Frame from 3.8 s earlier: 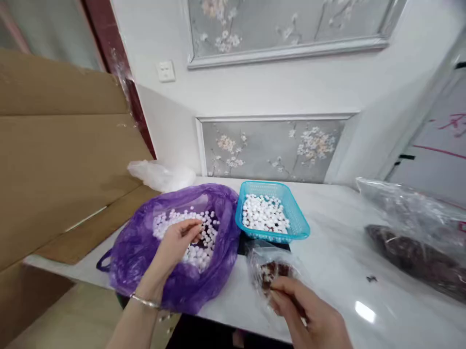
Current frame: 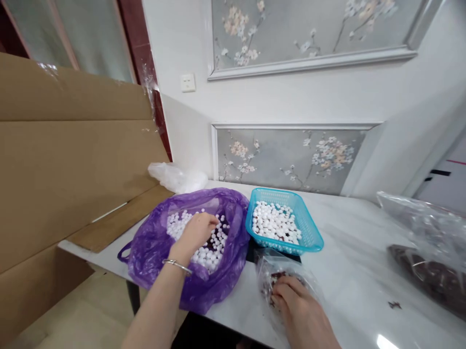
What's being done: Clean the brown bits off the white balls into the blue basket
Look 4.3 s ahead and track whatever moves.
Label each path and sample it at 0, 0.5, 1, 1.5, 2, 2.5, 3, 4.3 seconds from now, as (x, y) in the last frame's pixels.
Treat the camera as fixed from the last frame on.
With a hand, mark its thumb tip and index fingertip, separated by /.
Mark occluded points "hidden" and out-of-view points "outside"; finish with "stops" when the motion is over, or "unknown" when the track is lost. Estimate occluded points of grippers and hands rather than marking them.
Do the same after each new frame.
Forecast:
small white ball: hidden hidden (261, 265) (281, 284) (279, 288) (278, 291) (255, 271) hidden
left hand: (218, 224)/(217, 222) (204, 231)/(203, 227) (258, 264)/(257, 260) (276, 282)/(275, 279) (273, 287)/(267, 283) (270, 282)/(271, 281) (255, 275)/(249, 267) (212, 237)/(217, 237)
right hand: (273, 289)/(264, 298) (285, 289)/(272, 285) (289, 294)/(285, 292) (282, 296)/(282, 302) (280, 298)/(278, 305) (283, 298)/(289, 296) (293, 290)/(275, 288) (271, 290)/(256, 289)

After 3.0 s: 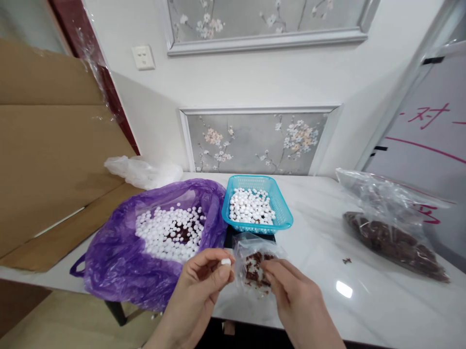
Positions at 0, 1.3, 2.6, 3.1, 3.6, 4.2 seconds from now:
left hand: (225, 266)/(220, 259) (186, 233)/(192, 233) (244, 281)/(241, 271) (242, 283)/(243, 275) (240, 281)/(246, 280) (238, 276)/(238, 267)
right hand: (265, 271)/(249, 271) (246, 274)/(233, 275) unknown

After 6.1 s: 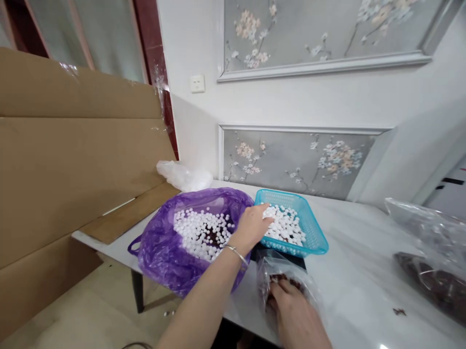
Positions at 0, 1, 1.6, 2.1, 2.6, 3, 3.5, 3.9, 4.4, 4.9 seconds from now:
small white ball: hidden (232, 241) (278, 274) (273, 270) (280, 282) (281, 284) (277, 281) (273, 275) (264, 269) (255, 254)
right hand: (274, 293)/(259, 292) (280, 287)/(277, 286) (295, 296)/(293, 301) (288, 292)/(288, 298) (286, 293)/(283, 302) (283, 293)/(282, 305) (278, 286)/(278, 289) (281, 285)/(276, 285) (315, 286)/(307, 287) (267, 288)/(253, 282)

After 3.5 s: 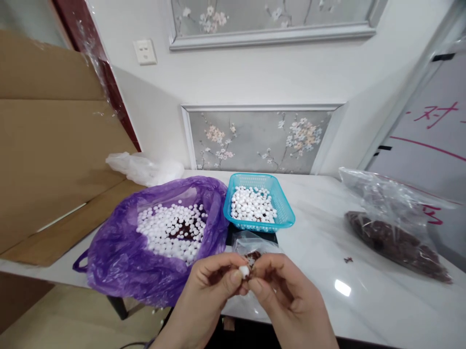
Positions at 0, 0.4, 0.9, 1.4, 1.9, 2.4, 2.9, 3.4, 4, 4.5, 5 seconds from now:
small white ball: (244, 271) (241, 265) (232, 261) (224, 247) hidden hidden hidden hidden hidden hidden hidden
small white ball: hidden hidden hidden hidden hidden hidden (220, 250) (252, 274) (249, 277) (248, 279) (246, 269)
left hand: (237, 272)/(239, 268) (240, 278)/(236, 259) (229, 265)/(231, 255) (222, 251)/(218, 240) (235, 194)/(235, 189) (175, 230)/(174, 226) (217, 252)/(216, 250) (251, 280)/(253, 271) (250, 278)/(254, 266) (249, 278)/(253, 270) (241, 273)/(243, 263)
right hand: (246, 276)/(246, 280) (249, 274)/(244, 276) (280, 267)/(273, 270) (242, 273)/(229, 270) (246, 273)/(231, 271) (247, 271)/(235, 277) (247, 270)/(243, 275) (263, 277)/(252, 270) (263, 282)/(252, 276) (258, 285)/(249, 279) (272, 279)/(259, 256)

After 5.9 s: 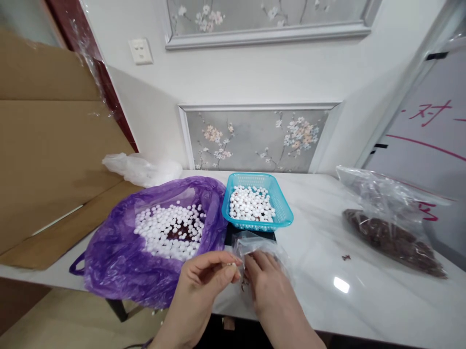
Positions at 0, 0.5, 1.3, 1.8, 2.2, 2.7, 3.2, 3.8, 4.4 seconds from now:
small white ball: hidden hidden hidden hidden (240, 267) (247, 271) (246, 271) (243, 269) (218, 258)
left hand: (230, 267)/(229, 261) (227, 263)/(227, 253) (192, 229)/(202, 231) (187, 247)/(196, 248) (232, 259)/(237, 262) (242, 268)/(241, 267) (243, 271)/(237, 269) (237, 264)/(236, 267) (218, 262)/(213, 253)
right hand: (247, 272)/(234, 261) (240, 262)/(231, 261) (241, 272)/(234, 280) (250, 272)/(242, 269) (247, 274)/(243, 281) (253, 275)/(248, 285) (249, 275)/(245, 284) (248, 272)/(252, 273) (262, 270)/(250, 271)

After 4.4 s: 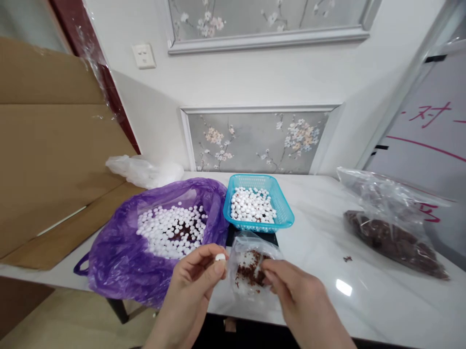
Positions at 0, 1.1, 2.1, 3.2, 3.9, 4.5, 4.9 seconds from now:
small white ball: hidden hidden (243, 274) (242, 278) (243, 286) (243, 288) (246, 289)
left hand: (220, 262)/(215, 253) (184, 235)/(193, 235) (240, 275)/(242, 269) (239, 284)/(235, 271) (241, 297)/(236, 285) (237, 288)/(236, 286) (239, 290)/(240, 290)
right hand: (263, 270)/(251, 272) (255, 274)/(237, 271) (253, 282)/(255, 282) (246, 288)/(252, 291) (243, 292)/(252, 296) (240, 290)/(250, 291) (237, 290)/(249, 287)

